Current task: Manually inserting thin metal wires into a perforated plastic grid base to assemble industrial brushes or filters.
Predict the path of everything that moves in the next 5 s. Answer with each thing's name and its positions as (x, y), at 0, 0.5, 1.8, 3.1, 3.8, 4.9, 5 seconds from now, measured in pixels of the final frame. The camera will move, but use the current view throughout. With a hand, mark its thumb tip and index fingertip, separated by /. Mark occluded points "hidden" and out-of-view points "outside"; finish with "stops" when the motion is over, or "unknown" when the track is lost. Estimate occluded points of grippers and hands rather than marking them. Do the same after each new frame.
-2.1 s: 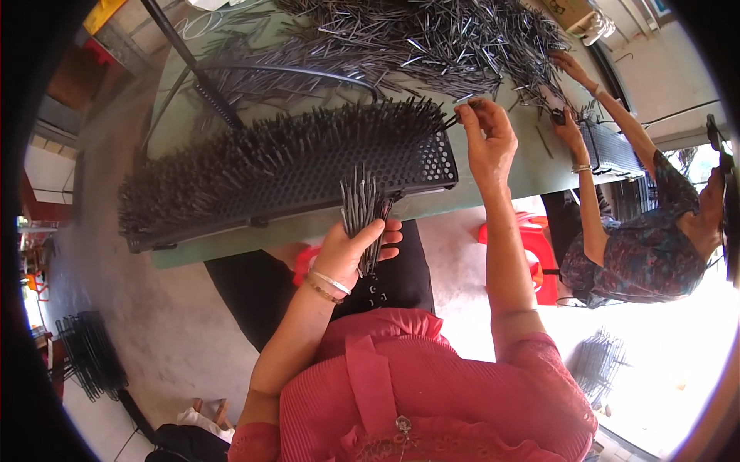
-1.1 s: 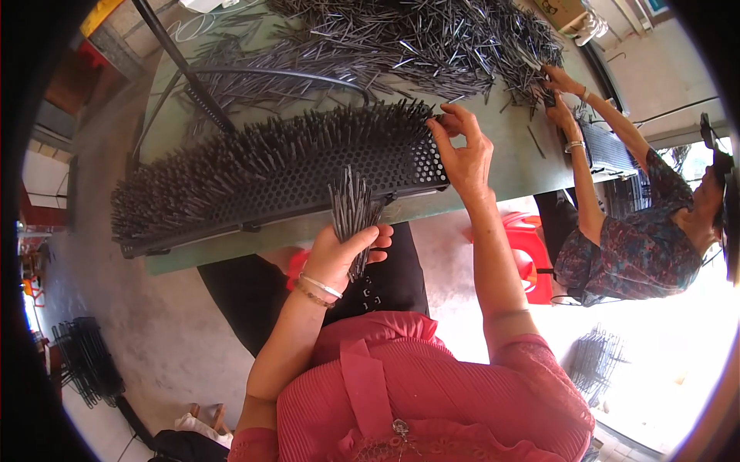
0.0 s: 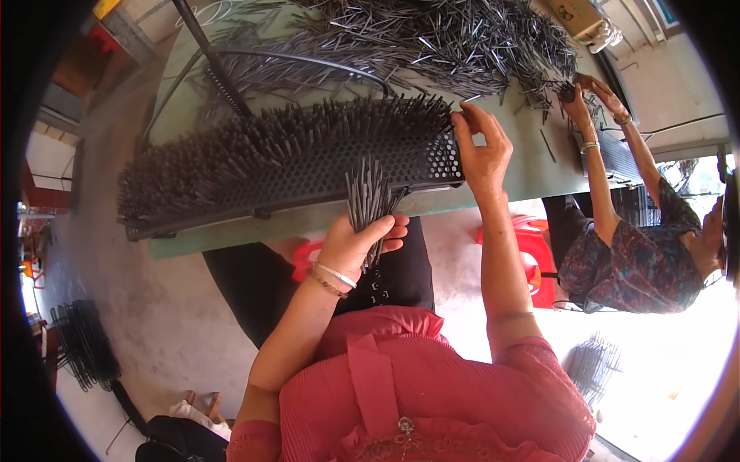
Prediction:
bundle of thin dark metal wires: (370, 208) (369, 205) (333, 212) (337, 210) (338, 209) (343, 207) (344, 207)
left hand: (388, 218)/(396, 215) (387, 217)/(394, 212) (350, 218)/(359, 210) (351, 215)/(364, 218) (355, 216)/(365, 215) (359, 214)/(369, 209) (361, 214)/(370, 209)
right hand: (458, 118)/(466, 105) (456, 121)/(459, 110) (387, 114)/(387, 100) (351, 125)/(352, 107) (344, 129)/(346, 118) (355, 127)/(358, 108) (353, 126)/(357, 110)

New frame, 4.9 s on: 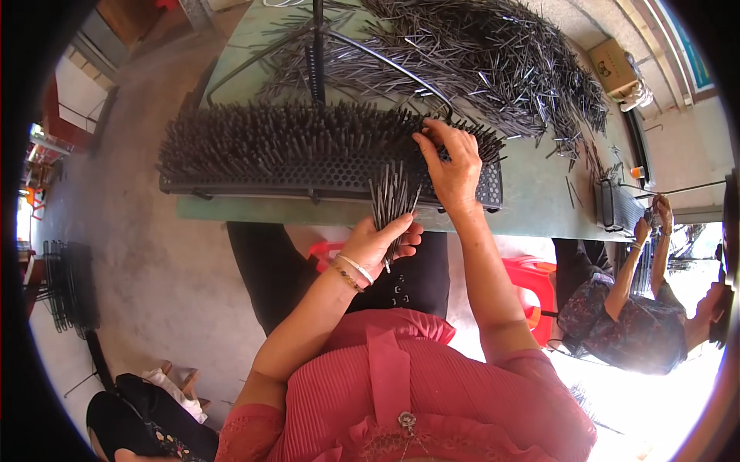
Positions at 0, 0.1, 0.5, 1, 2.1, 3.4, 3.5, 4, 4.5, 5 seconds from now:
bundle of thin dark metal wires: (393, 208) (393, 208) (391, 209) (395, 211) (402, 210) (397, 204) stops
left hand: (408, 217)/(415, 215) (410, 217)/(416, 216) (407, 219)/(413, 214) (414, 224)/(422, 222) (403, 201)/(428, 205) (409, 219)/(417, 222) (411, 222)/(418, 225) (418, 216)/(427, 215) (412, 211)/(420, 217) (411, 210)/(420, 214)
right hand: (421, 139)/(429, 123) (421, 137)/(429, 124) (431, 144)/(437, 131) (414, 202)/(423, 216) (442, 134)/(446, 125) (430, 174)/(431, 164) (424, 184)/(420, 171) (478, 155)/(491, 135) (457, 140)/(469, 120) (455, 139)/(464, 121)

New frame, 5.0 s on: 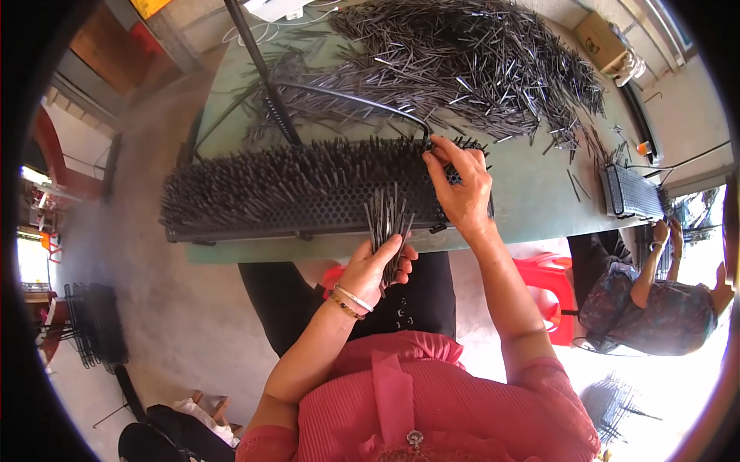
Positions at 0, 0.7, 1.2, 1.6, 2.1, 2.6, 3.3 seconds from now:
right hand: (431, 159)/(435, 139) (415, 212)/(418, 200) (447, 201)/(437, 199) (450, 151)/(447, 140) (447, 164)/(443, 144) (420, 223)/(422, 194) (466, 154)/(469, 133)

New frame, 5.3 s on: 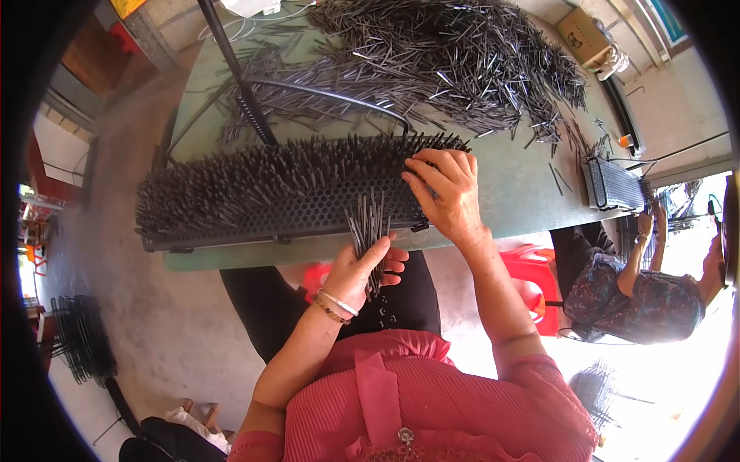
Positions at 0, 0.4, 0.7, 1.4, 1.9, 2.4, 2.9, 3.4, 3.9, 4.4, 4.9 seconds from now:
bundle of thin dark metal wires: (369, 236) (375, 229) (387, 233) (383, 236) (381, 234) (383, 237) (382, 235) (389, 234) (391, 231) (380, 245) (370, 243)
left hand: (384, 239)/(395, 239) (391, 241)/(403, 239) (400, 244)/(412, 243) (399, 241)/(407, 237) (391, 235)/(404, 236) (395, 240)/(406, 242) (394, 238)/(404, 243) (400, 237)/(408, 242) (398, 233)/(408, 239) (393, 245)/(398, 251) (387, 243)/(393, 247)
right hand: (415, 172)/(416, 161) (397, 219)/(399, 217) (414, 207)/(409, 212) (445, 151)/(449, 141) (439, 161)/(443, 149) (433, 168)/(435, 153) (433, 162)/(436, 154) (446, 195)/(450, 183) (473, 176)/(469, 168) (426, 170)/(427, 156) (428, 160)/(431, 155)

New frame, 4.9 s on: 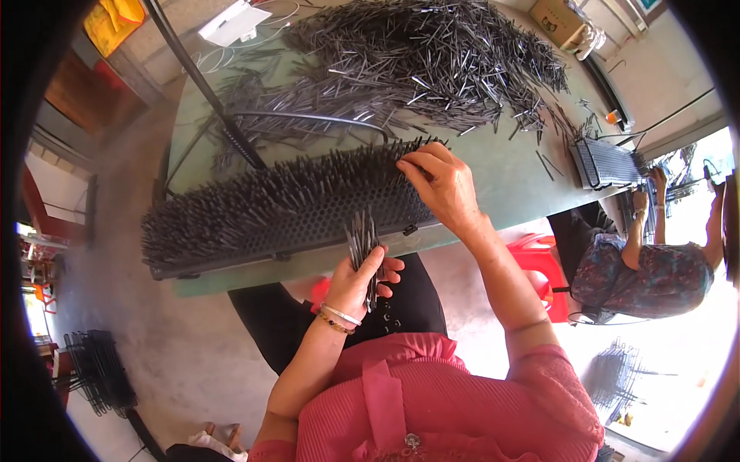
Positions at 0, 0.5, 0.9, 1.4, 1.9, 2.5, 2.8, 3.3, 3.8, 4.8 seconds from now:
bundle of thin dark metal wires: (364, 251) (369, 248) (376, 244) (380, 241) (382, 241) (382, 241) (384, 241) (385, 235) (408, 239) (392, 236)
left hand: (379, 249)/(387, 252) (387, 251)/(391, 247) (396, 254)/(400, 248) (404, 247)/(406, 244) (395, 245)/(403, 243) (392, 246)/(402, 247) (394, 246)/(405, 246) (394, 244)/(406, 244) (413, 252)/(424, 250) (401, 245)/(412, 242)
right hand: (408, 165)/(411, 160) (412, 162)/(417, 158) (409, 201)/(410, 193) (434, 198)/(429, 203) (439, 146)/(444, 143) (421, 161)/(428, 154) (418, 162)/(422, 154) (421, 187)/(421, 184) (441, 190)/(434, 199) (435, 167)/(438, 157)

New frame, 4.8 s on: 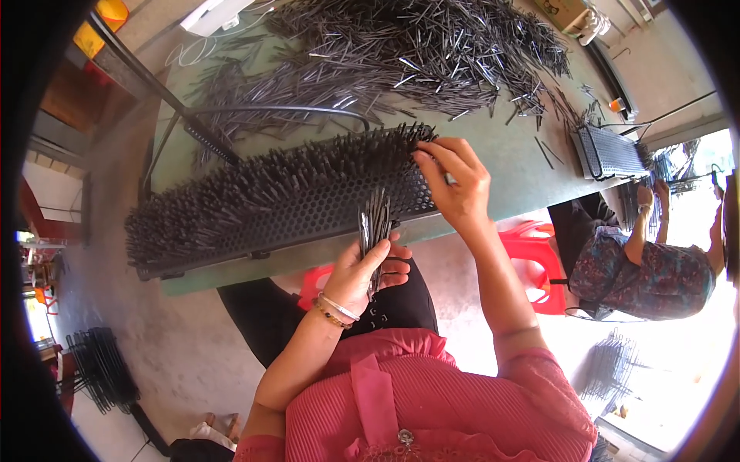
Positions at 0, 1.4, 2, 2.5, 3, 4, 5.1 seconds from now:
bundle of thin dark metal wires: (375, 232) (381, 231) (376, 235) (371, 226) (370, 232) (369, 239) (310, 249)
left hand: (384, 242)/(397, 238) (391, 238)/(402, 238) (390, 245)/(401, 237) (386, 238)/(393, 234) (376, 236)/(388, 237) (381, 249)/(391, 243) (317, 255)/(329, 254)
right hand: (420, 157)/(424, 146) (432, 146)/(430, 134) (395, 212)/(394, 208) (454, 164)/(460, 147) (443, 141)/(447, 127) (398, 209)/(395, 200) (328, 228)/(332, 219)

